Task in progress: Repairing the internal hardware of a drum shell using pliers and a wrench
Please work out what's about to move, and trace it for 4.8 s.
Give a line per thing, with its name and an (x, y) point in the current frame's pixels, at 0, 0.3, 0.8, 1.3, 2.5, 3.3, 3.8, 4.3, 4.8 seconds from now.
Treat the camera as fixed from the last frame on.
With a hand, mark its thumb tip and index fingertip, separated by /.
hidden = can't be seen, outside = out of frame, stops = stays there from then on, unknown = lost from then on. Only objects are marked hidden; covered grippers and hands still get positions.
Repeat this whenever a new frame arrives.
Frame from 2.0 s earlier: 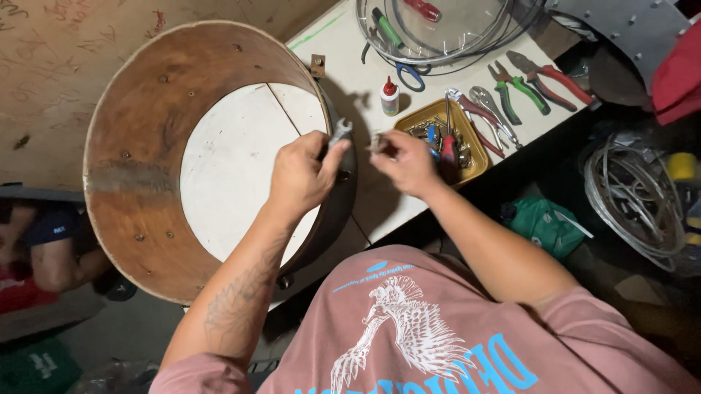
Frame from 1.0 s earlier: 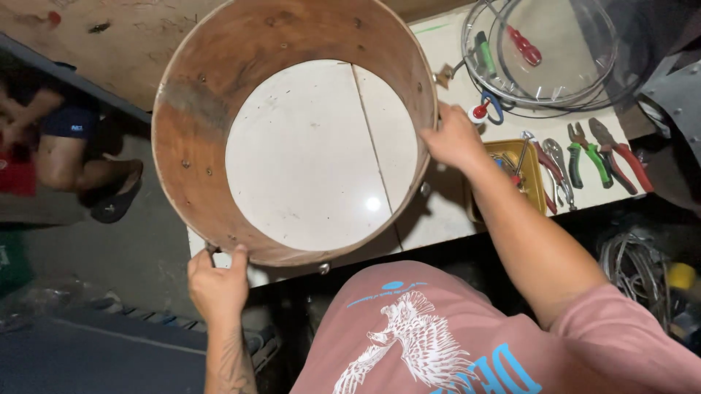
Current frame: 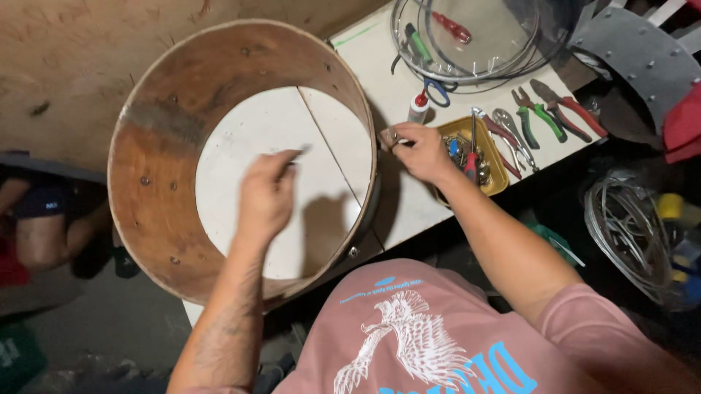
small open-end wrench: (289, 161) (355, 142) (365, 129) (372, 133) (363, 134) (375, 117) (365, 134) (372, 145) (378, 150)
left hand: (291, 169)/(299, 152) (356, 149)/(360, 135) (367, 133)/(370, 127) (378, 141)/(367, 137) (361, 140)/(363, 131) (378, 123)/(380, 117) (361, 137)/(364, 131) (368, 154)/(368, 141) (376, 167)/(372, 150)
right hand: (390, 148)/(384, 143) (384, 143)/(383, 140) (383, 143)/(383, 137) (387, 147)/(383, 139) (381, 141)/(387, 130) (378, 141)/(383, 128) stops

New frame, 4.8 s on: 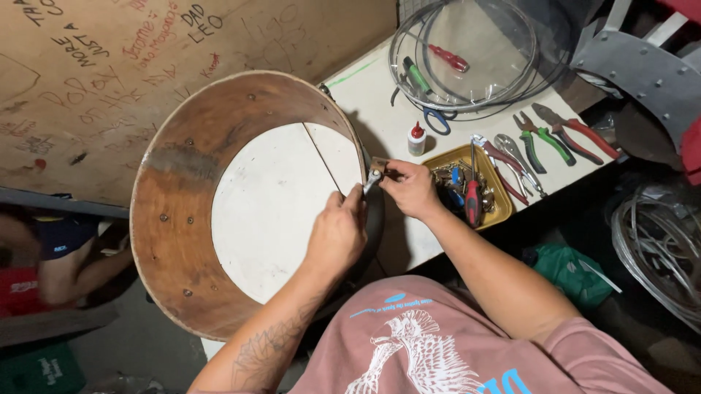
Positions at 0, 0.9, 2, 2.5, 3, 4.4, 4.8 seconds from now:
small open-end wrench: (365, 189) (393, 190) (364, 145) (342, 179) (364, 205) (307, 199) (252, 213)
small rusty metal bracket: (377, 167) (384, 167) (379, 171) (374, 182) (378, 182) (386, 182) (386, 182)
left hand: (362, 206)/(360, 188) (416, 236)/(410, 230) (362, 98)/(342, 126) (315, 162)/(317, 156) (348, 240)/(353, 219) (301, 191)/(304, 183) (282, 221)/(274, 209)
right hand: (369, 177)/(373, 164) (377, 179)/(379, 177) (374, 178)/(376, 174) (368, 182)/(371, 180) (372, 191)/(371, 172) (381, 190)/(386, 182) (396, 193)/(396, 176)

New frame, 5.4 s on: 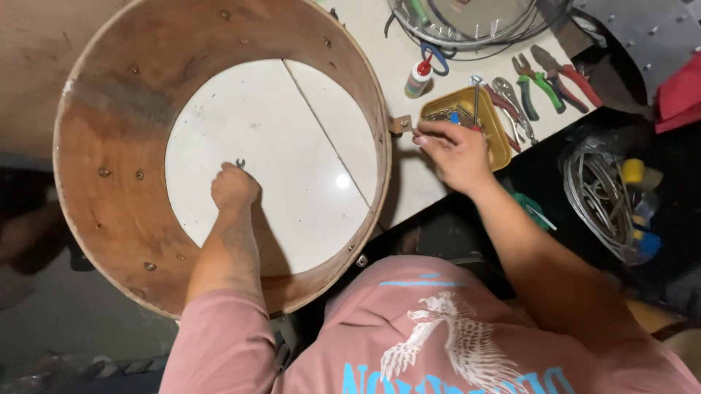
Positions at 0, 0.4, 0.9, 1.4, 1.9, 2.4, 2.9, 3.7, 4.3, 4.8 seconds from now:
small open-end wrench: (237, 169) (280, 136) (381, 124) (358, 102) (394, 111) (390, 97) (328, 129) (369, 136) (378, 127) (377, 122)
left hand: (236, 176)/(232, 176) (280, 142)/(280, 143) (378, 129)/(379, 118) (354, 109)/(350, 108) (394, 117)/(394, 107) (397, 105)/(393, 87) (333, 134)/(334, 119) (361, 146)/(366, 132) (373, 129)/(379, 121) (372, 124)/(377, 116)
right hand: (419, 139)/(420, 124) (399, 138)/(399, 123) (396, 137)/(393, 130) (392, 139)/(391, 126) (399, 143)/(404, 114) (395, 134)/(396, 131) (386, 137)/(393, 108) (395, 141)/(404, 110) (390, 133)/(398, 122) (390, 134)/(398, 128)

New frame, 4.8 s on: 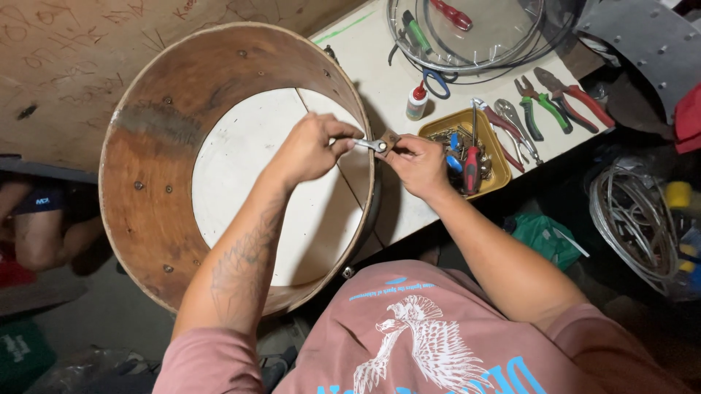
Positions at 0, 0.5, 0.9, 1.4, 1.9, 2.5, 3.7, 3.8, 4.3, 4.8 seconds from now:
small open-end wrench: (356, 141) (358, 157) (389, 177) (394, 118) hidden hidden (360, 128) (360, 126) (357, 100) (299, 183)
left hand: (355, 143)/(360, 136) (345, 171)/(351, 154) (394, 224)/(398, 208) (419, 116)/(408, 128) (414, 119)/(414, 119) (449, 179)/(448, 130) (357, 87)/(327, 110) (358, 81)/(338, 105) (346, 46)/(331, 71) (278, 159)/(286, 173)
right hand: (376, 152)/(383, 147) (377, 157)/(380, 157) (374, 154)/(378, 157) (387, 163)/(384, 154) (389, 157)/(411, 166) (427, 167)/(468, 157) (374, 162)/(374, 149) (375, 160)/(373, 147) (378, 158)/(381, 145) (377, 159)/(380, 153)

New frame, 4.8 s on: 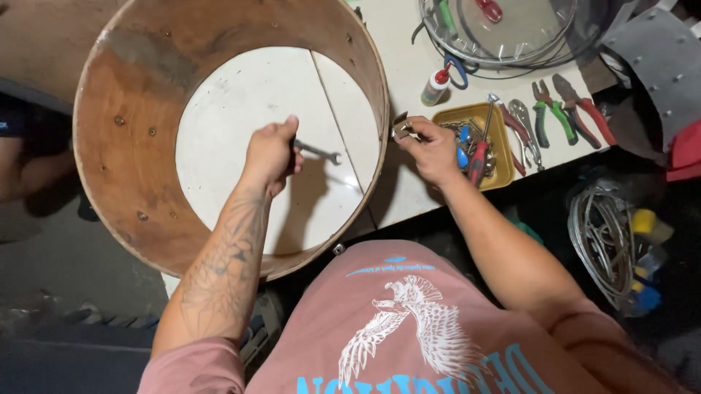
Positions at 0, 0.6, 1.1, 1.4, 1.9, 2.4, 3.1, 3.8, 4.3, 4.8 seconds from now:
small open-end wrench: (310, 149) (297, 160) (289, 160) (282, 162) (281, 158) (264, 151) (300, 125) (374, 106) (384, 102) (394, 95)
left hand: (292, 119)/(297, 136) (279, 127)/(284, 142) (271, 124)/(266, 145) (262, 124)/(257, 144) (259, 124)/(265, 138) (243, 122)/(243, 132) (275, 119)/(278, 124) (369, 113)/(368, 101) (375, 102)/(376, 91) (388, 90)/(392, 79)
right hand: (395, 138)/(399, 132) (404, 127)/(402, 121) (402, 125)/(417, 119) (402, 121)/(426, 117) (405, 128)/(411, 121) (408, 124)/(407, 116) (405, 132)/(409, 112) (403, 122)/(403, 117) stops

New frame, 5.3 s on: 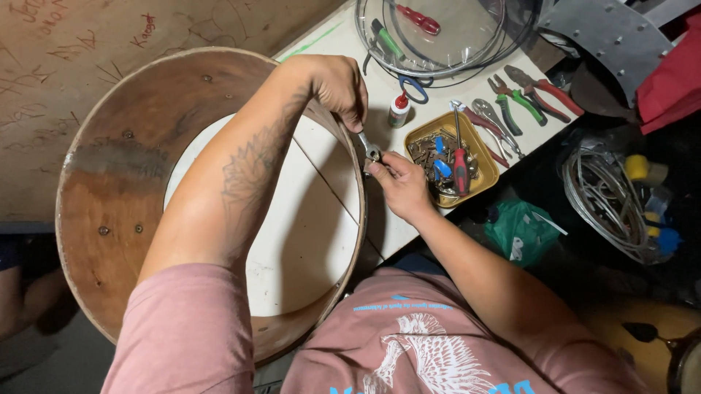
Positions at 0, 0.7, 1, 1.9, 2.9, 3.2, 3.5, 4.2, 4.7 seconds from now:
small open-end wrench: (363, 137) (353, 148) (338, 167) (351, 146) (344, 138) (331, 149) (331, 150) (357, 135) (355, 125)
small rusty metal bracket: (373, 159) (370, 162) (365, 164) (366, 133) (367, 127) (373, 122) stops
left hand: (355, 131)/(362, 126) (350, 146)/(350, 139) (332, 171)/(330, 162) (348, 153)/(338, 152) (343, 146)/(329, 143) (329, 162)/(319, 162) (328, 162)/(320, 157) (350, 144)/(345, 134) (346, 127)/(343, 117)
right hand: (370, 165)/(367, 158) (368, 166)/(366, 155) (364, 167)/(362, 153) (372, 140)/(366, 127) (375, 153)/(378, 123) (377, 147)/(378, 116) (372, 134)/(374, 124) (370, 139)/(372, 129) (369, 141)/(372, 131)

